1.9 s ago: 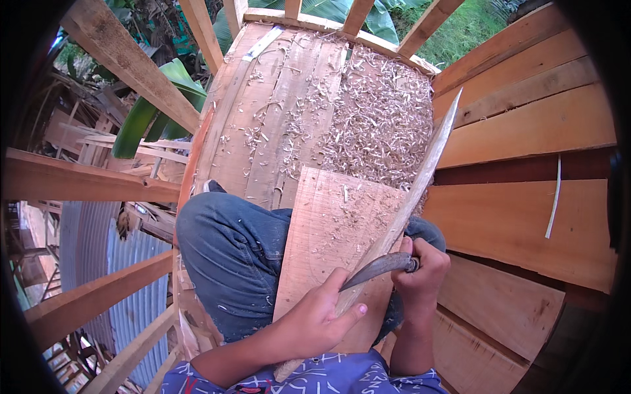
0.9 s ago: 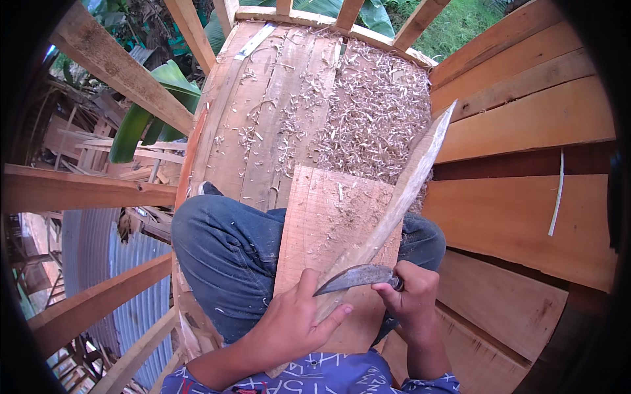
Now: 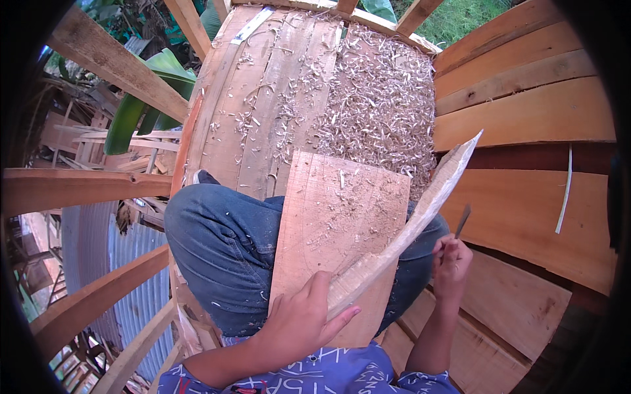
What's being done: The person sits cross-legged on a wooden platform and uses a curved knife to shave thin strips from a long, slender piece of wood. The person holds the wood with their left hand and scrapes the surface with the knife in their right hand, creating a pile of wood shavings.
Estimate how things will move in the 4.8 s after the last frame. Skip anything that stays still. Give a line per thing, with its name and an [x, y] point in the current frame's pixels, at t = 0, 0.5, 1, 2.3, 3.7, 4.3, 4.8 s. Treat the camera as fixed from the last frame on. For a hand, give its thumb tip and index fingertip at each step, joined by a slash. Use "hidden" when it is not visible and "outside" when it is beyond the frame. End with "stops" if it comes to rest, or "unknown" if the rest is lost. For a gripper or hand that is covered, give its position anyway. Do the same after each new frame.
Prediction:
long pointed piece of wood: [406, 234] [410, 253] [387, 232] [397, 239] [377, 220] [378, 216] [369, 213]
curved knife: [461, 225] [437, 238] [364, 291] [427, 234] [416, 240] [362, 288] [351, 295]
left hand: [354, 313]/[328, 281] [336, 328]/[337, 298] [340, 316]/[327, 296] [346, 341]/[335, 290] [350, 348]/[337, 289] [355, 340]/[341, 288] [344, 317]/[316, 278]
right hand: [450, 239]/[436, 255] [386, 263]/[380, 257] [362, 302]/[392, 300] [379, 259]/[367, 258] [415, 255]/[417, 263] [384, 281]/[392, 286] [372, 298]/[377, 293]

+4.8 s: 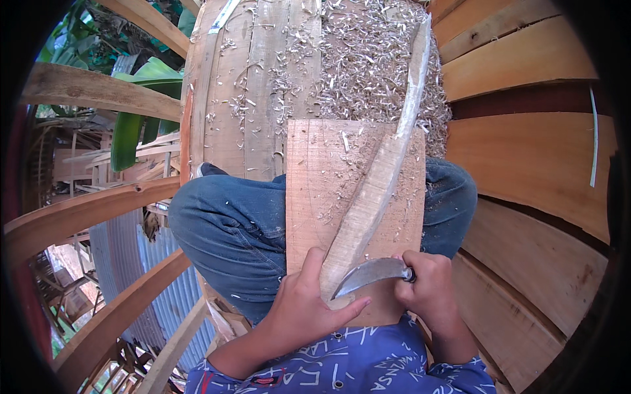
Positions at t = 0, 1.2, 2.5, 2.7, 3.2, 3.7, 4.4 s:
long pointed piece of wood: [383, 177] [408, 188] [432, 184] [429, 167] [423, 168] [421, 170] [418, 172]
curved knife: [377, 270] [392, 257] [465, 185] [453, 184] [447, 182] [445, 180] [442, 185]
left hand: [368, 298]/[333, 257] [381, 314]/[351, 274] [436, 361]/[443, 316] [431, 344]/[435, 300] [425, 344]/[429, 298] [422, 347]/[426, 296] [395, 362]/[401, 302]
right hand: [399, 271]/[404, 265] [417, 248]/[421, 251] [423, 215]/[419, 208] [415, 215]/[413, 208] [411, 218]/[414, 206] stops

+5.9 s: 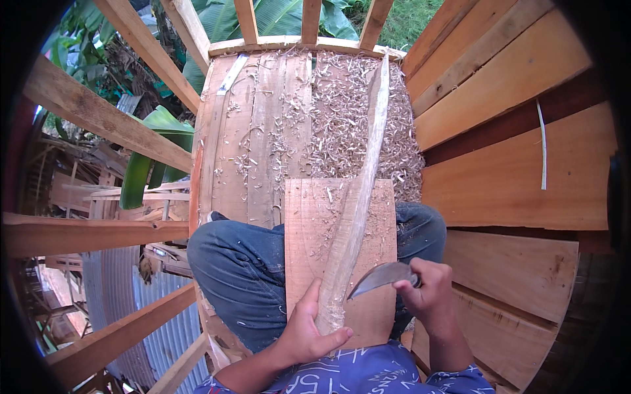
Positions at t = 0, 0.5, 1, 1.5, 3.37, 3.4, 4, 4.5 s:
long pointed piece of wood: [359, 197] [347, 195] [336, 196] [348, 197] [376, 198] [375, 197] [366, 189] [361, 201]
curved knife: [386, 274] [361, 278] [341, 280] [333, 290] [372, 233] [375, 233] [335, 290] [345, 262]
left hand: [355, 337]/[343, 286] [344, 334]/[333, 283] [339, 328]/[329, 286] [346, 325]/[337, 282] [328, 322]/[359, 302] [328, 322]/[363, 302] [343, 319]/[350, 283] [332, 326]/[351, 286]
right hand: [384, 285]/[416, 283] [359, 290]/[393, 282] [344, 293]/[380, 285] [352, 280]/[370, 275] [368, 264]/[355, 254] [365, 265]/[352, 253] [360, 291]/[369, 293] [373, 260]/[377, 267]

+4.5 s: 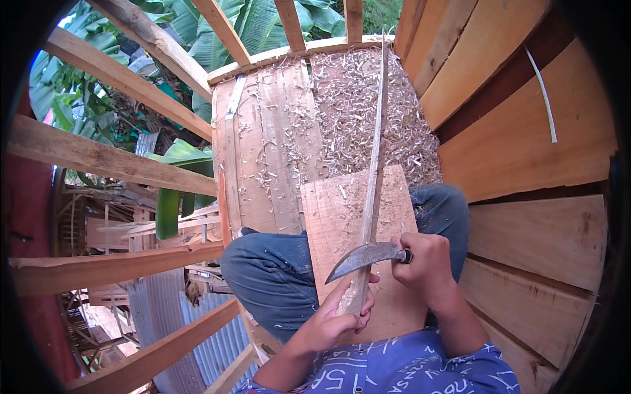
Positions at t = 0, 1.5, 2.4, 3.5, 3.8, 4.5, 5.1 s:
long pointed piece of wood: [374, 192] [379, 188] [374, 185] [349, 176] [378, 191] [348, 176] [357, 170]
curved knife: [370, 254] [380, 265] [377, 260] [360, 266] [414, 165] [361, 264] [355, 271]
left hand: [360, 319]/[376, 278] [372, 319]/[380, 274] [369, 328]/[385, 281] [343, 322]/[370, 276] [352, 338]/[387, 294] [349, 326]/[376, 277] [351, 320]/[367, 279]
right hand: [396, 248]/[402, 255] [403, 244]/[412, 254] [405, 236]/[410, 244] [364, 277]/[410, 256] [411, 181]/[437, 201] [364, 271]/[412, 248] [364, 281]/[400, 266]

